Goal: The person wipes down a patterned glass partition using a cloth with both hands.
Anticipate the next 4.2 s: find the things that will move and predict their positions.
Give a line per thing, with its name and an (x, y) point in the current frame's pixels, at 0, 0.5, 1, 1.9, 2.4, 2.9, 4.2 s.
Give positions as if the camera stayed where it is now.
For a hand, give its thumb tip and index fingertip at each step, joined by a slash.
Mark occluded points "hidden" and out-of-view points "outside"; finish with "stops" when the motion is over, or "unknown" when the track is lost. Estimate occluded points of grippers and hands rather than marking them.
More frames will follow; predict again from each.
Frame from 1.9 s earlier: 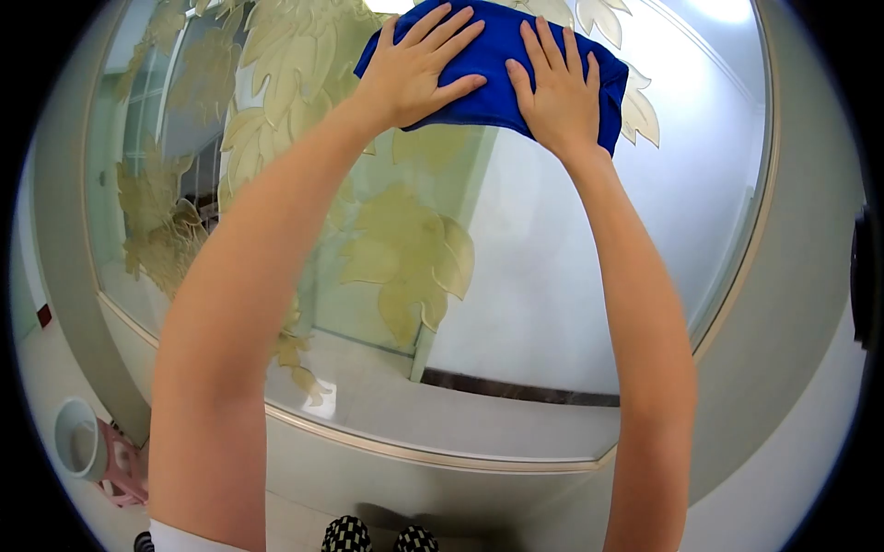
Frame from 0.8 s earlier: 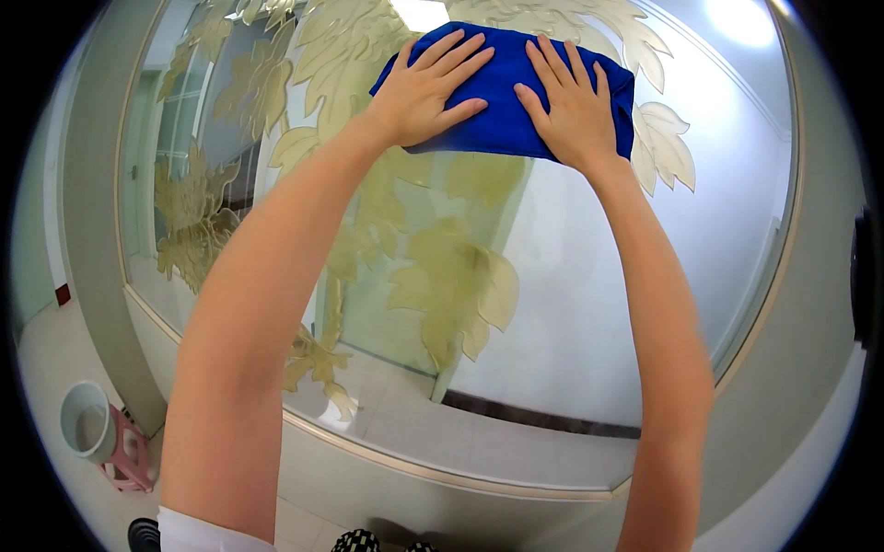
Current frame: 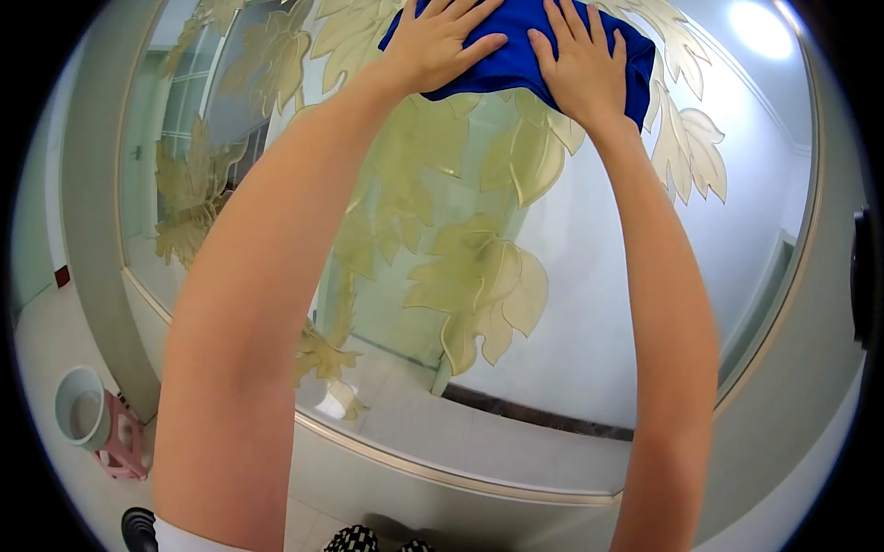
blue cloth: (518, 44) (496, 74) (472, 107) (462, 159) (462, 127) (455, 159) (445, 242)

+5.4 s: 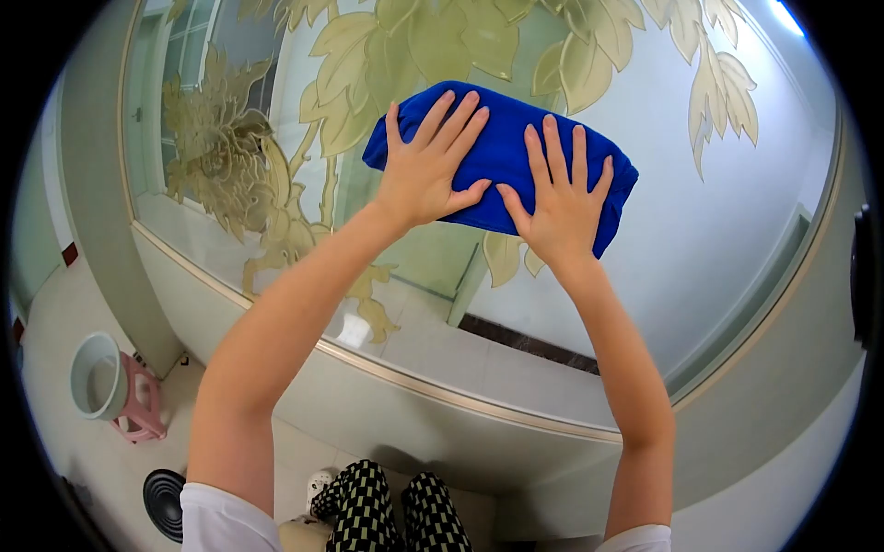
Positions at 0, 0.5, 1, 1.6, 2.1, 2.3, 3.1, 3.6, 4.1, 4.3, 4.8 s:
blue cloth: (500, 163) (475, 205) (468, 221) (460, 184) (460, 192) (461, 195) (456, 203) (455, 201) (451, 204) (450, 214) (455, 222)
left hand: (486, 180)/(484, 111) (463, 218)/(446, 154) (455, 230)/(444, 175) (446, 197)/(448, 133) (446, 208)/(445, 147) unknown
right hand: (505, 185)/(530, 128) (478, 224)/(492, 172) (468, 239)/(481, 191) (463, 207)/(488, 160) (464, 213)/(488, 166) (463, 216)/(486, 168) (462, 226)/(471, 178) (464, 226)/(476, 174) (456, 234)/(463, 177) (457, 238)/(460, 182) (468, 249)/(466, 193)

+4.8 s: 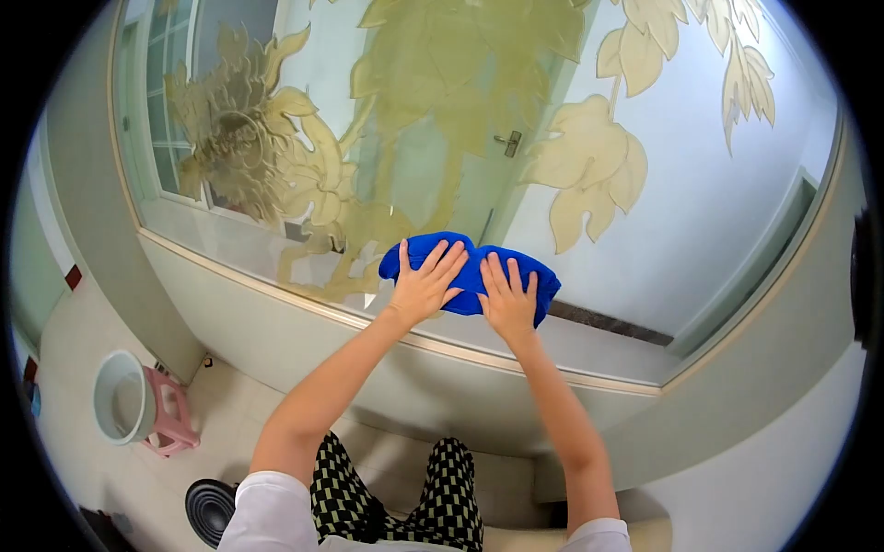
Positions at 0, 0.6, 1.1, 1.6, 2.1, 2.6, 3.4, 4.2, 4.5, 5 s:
blue cloth: (471, 279) (464, 296) (453, 314) (442, 324) (418, 316) (409, 284) (415, 229) (399, 192) (397, 161) (403, 194)
left hand: (456, 292)/(462, 255) (451, 308)/(458, 274) (442, 324)/(446, 294) (430, 334)/(435, 308) (412, 326)/(404, 296) (405, 294)/(388, 256) (408, 242)/(400, 198) (392, 207)/(380, 161) (388, 177)/(378, 129) (386, 209)/(391, 170)
right hand: (479, 294)/(479, 262) (470, 310)/(477, 282) (458, 328)/(459, 302) (450, 337)/(448, 315) (429, 327)/(421, 303) (418, 296)/(412, 265) (421, 241)/(423, 202) (407, 206)/(417, 164) (405, 180)/(420, 138) (408, 206)/(429, 175)

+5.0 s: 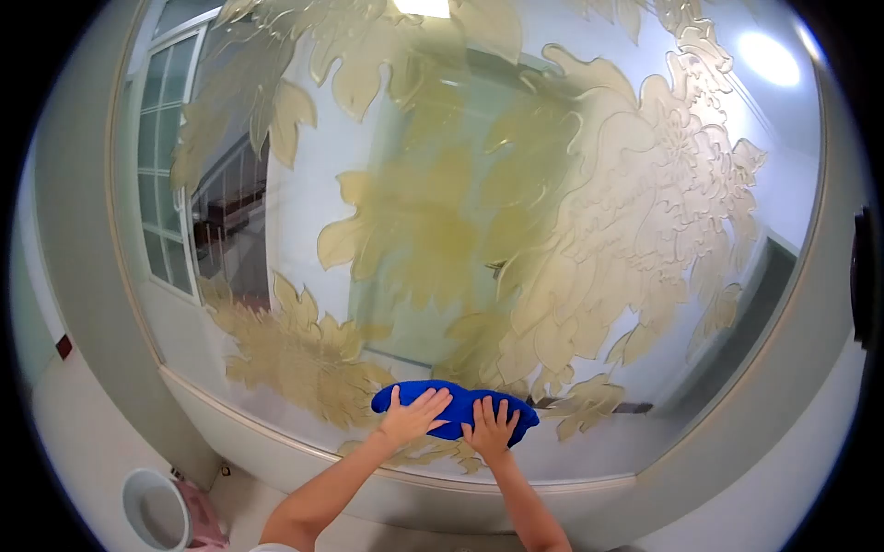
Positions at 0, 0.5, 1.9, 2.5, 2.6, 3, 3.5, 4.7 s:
blue cloth: (457, 413) (460, 390) (478, 272) (458, 263) (456, 245) (462, 174) (474, 91) (449, 35)
left hand: (444, 423)/(447, 397) (448, 400)/(451, 369) (468, 290)/(471, 236) (441, 284)/(441, 222) (441, 266)/(437, 200) (452, 192)/(444, 117) (463, 98)/(460, 32) (436, 37)/outside
right hand: (460, 420)/(474, 398) (463, 401)/(478, 376) (489, 287)/(510, 244) (463, 281)/(488, 228) (464, 263)/(490, 208) (484, 191)/(488, 136) (500, 102)/(506, 51) (470, 39)/outside

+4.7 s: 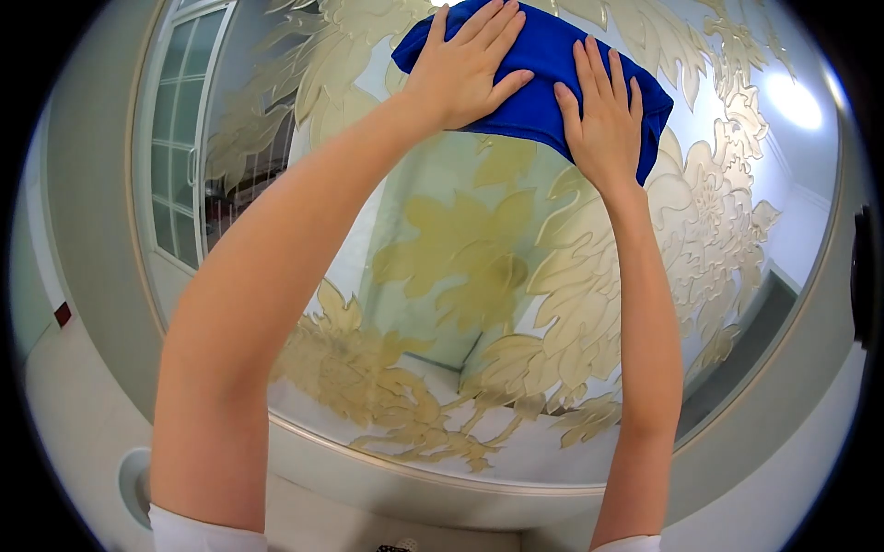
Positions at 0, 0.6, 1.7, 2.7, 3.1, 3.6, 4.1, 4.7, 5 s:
blue cloth: (539, 79) (496, 141) (462, 179) (462, 171) (463, 163) hidden hidden (392, 147) (383, 131)
left hand: (526, 77)/(518, 13) (478, 143)/(481, 80) (443, 194)/(439, 134) unknown
right hand: (558, 87)/(576, 45) (510, 152)/(536, 98) (479, 184)/(484, 129) (487, 169)/(494, 131) (485, 161)/(497, 124) unknown

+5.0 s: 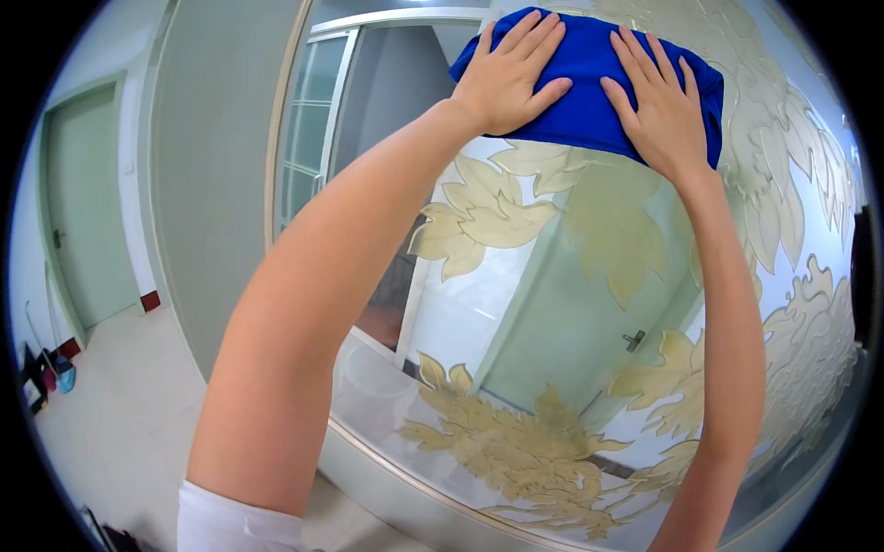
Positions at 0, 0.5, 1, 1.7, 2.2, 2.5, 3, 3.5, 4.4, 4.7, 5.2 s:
blue cloth: (588, 84) (548, 47) (517, 62) (473, 80) (450, 61) (442, 51) (406, 62) (376, 83) (356, 61) (350, 60) (335, 75)
left hand: (568, 85)/(564, 26) (529, 48)/outside (505, 62)/(500, 13) (458, 84)/(458, 32) unknown
right hand: (611, 81)/(615, 36) (574, 43)/(576, 3) (541, 61)/(553, 21) (492, 81)/(505, 37) (464, 56)/(468, 16) (457, 47)/(463, 8) (423, 60)/(432, 21) (388, 83)/(394, 44) (365, 54)/(367, 23) (358, 51)/(361, 20) (342, 69)/(345, 38)

